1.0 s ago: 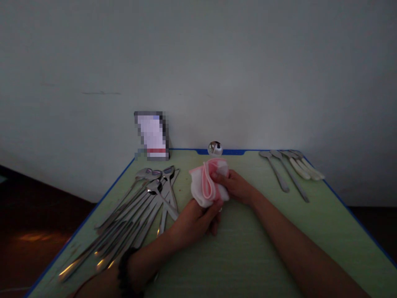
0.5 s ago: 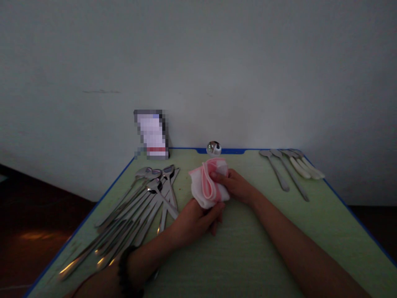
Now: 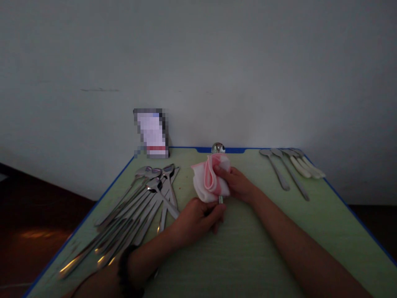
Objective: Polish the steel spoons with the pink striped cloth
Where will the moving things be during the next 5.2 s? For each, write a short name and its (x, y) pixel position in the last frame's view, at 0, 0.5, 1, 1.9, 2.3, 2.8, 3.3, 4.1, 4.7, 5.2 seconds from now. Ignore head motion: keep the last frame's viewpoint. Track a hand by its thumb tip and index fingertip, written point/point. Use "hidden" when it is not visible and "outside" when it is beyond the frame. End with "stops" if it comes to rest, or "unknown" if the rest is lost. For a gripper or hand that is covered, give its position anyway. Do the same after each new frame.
pink and white striped cloth: (211, 177) (210, 177) (210, 177) (226, 159) (224, 161) (223, 161) (221, 162) (219, 163) (220, 163) (236, 163)
left hand: (224, 208)/(219, 225) (224, 208)/(217, 227) (224, 209)/(217, 227) (221, 206)/(223, 218) (222, 207)/(219, 223) (224, 213)/(219, 227) (224, 214)/(219, 228) (225, 217)/(224, 219) (228, 224)/(221, 219) (224, 217)/(229, 208)
right hand: (215, 168)/(213, 178) (214, 169)/(213, 180) (214, 170)/(212, 181) (228, 155)/(228, 153) (223, 162)/(226, 158) (225, 156)/(223, 159) (223, 159)/(222, 160) (222, 159)/(219, 160) (224, 158)/(221, 159) (246, 149)/(228, 152)

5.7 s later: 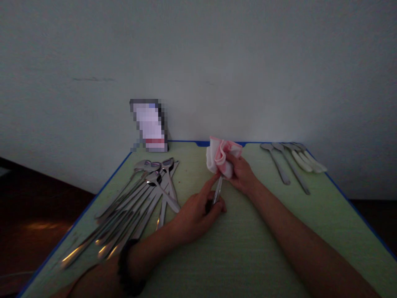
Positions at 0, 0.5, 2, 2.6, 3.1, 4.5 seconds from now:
left hand: (223, 205)/(221, 175) (218, 201)/(220, 174) (220, 207)/(218, 172) (221, 209)/(221, 176) (221, 212)/(221, 178) (224, 214)/(232, 186)
right hand: (223, 153)/(223, 152) (223, 154)/(223, 152) (231, 145)/(225, 148) (230, 146)/(224, 150) (224, 153)/(223, 155) (235, 145)/(226, 150)

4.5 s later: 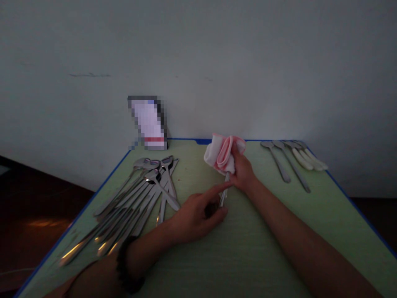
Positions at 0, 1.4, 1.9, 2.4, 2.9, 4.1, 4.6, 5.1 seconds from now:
pink and white striped cloth: (222, 153) (219, 155) (218, 157) (216, 160) (216, 159) (216, 159) (217, 158) (230, 151)
long steel spoon: (227, 178) (224, 183) (223, 184) (222, 185) (222, 184) (222, 184) (221, 183) (223, 170)
left hand: (224, 212)/(232, 184) (222, 223)/(230, 226) (223, 227)/(232, 230) (223, 230)/(232, 232) (223, 226)/(231, 229) (224, 225)/(232, 227) (226, 221)/(231, 221) (222, 190)/(221, 199)
right hand: (235, 142)/(225, 148) (223, 148)/(219, 149) (223, 150)/(217, 152) (223, 150)/(215, 157) (222, 149)/(215, 154) (220, 152)/(216, 150) (223, 149)/(216, 151) (234, 144)/(229, 151)

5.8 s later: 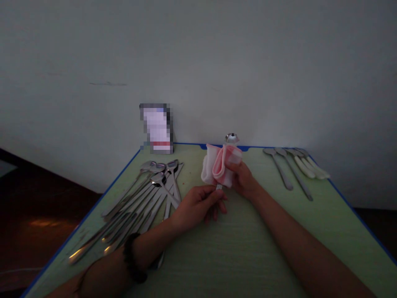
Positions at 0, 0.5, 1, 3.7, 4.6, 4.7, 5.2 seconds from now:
pink and white striped cloth: (220, 165) (214, 167) (216, 167) (228, 160) (221, 165) (221, 165) (225, 163)
long steel spoon: (223, 175) (217, 174) (218, 176) (223, 182) (217, 188) (217, 188) (220, 186)
left hand: (224, 192)/(226, 202) (219, 184)/(223, 196) (222, 191)/(221, 204) (220, 195)/(226, 196) (222, 196)/(223, 200) stops
right hand: (224, 164)/(220, 162) (215, 182)/(213, 172) (217, 171)/(215, 172) (234, 156)/(232, 165) (224, 160)/(223, 151) (224, 160)/(223, 149) (233, 157)/(229, 156)

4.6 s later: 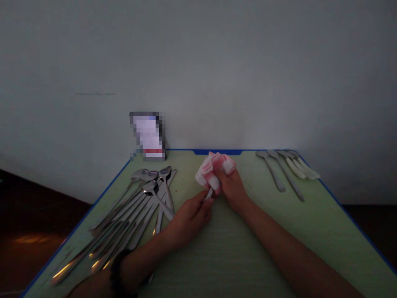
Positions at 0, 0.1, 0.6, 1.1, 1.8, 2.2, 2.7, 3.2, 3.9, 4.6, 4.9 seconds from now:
left hand: (214, 202)/(216, 205) (215, 203)/(217, 206) (216, 203)/(220, 204) (216, 204)/(222, 203) (217, 205)/(222, 202) (217, 206)/(222, 204) (217, 207)/(221, 209) (217, 206)/(219, 211) (218, 207)/(219, 212) stops
right hand: (216, 166)/(215, 156) (215, 166)/(215, 155) (225, 162)/(221, 161) (230, 163)/(225, 160) (236, 158)/(226, 153) (232, 159)/(228, 157) (227, 159)/(221, 161) (221, 162)/(218, 164) stops

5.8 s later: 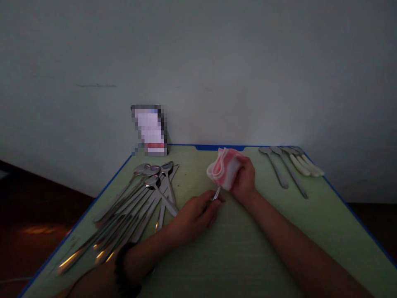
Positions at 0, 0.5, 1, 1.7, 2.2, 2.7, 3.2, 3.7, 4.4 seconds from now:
pink and white striped cloth: (224, 167) (220, 167) (216, 166) (217, 165) (217, 167) (215, 169) stops
left hand: (221, 203)/(223, 208) (220, 202)/(223, 206) (220, 201)/(224, 203) (220, 202)/(223, 205) (221, 202)/(223, 207) (221, 203)/(222, 208) (221, 203)/(222, 209) (219, 220)/(227, 204) (222, 220)/(227, 209)
right hand: (237, 156)/(229, 153) (223, 164)/(223, 161) (220, 163)/(222, 158) (230, 156)/(223, 154) (223, 158)/(219, 158) (222, 159)/(219, 159) (222, 158)/(218, 158) (221, 158)/(217, 160) (221, 158)/(216, 162)

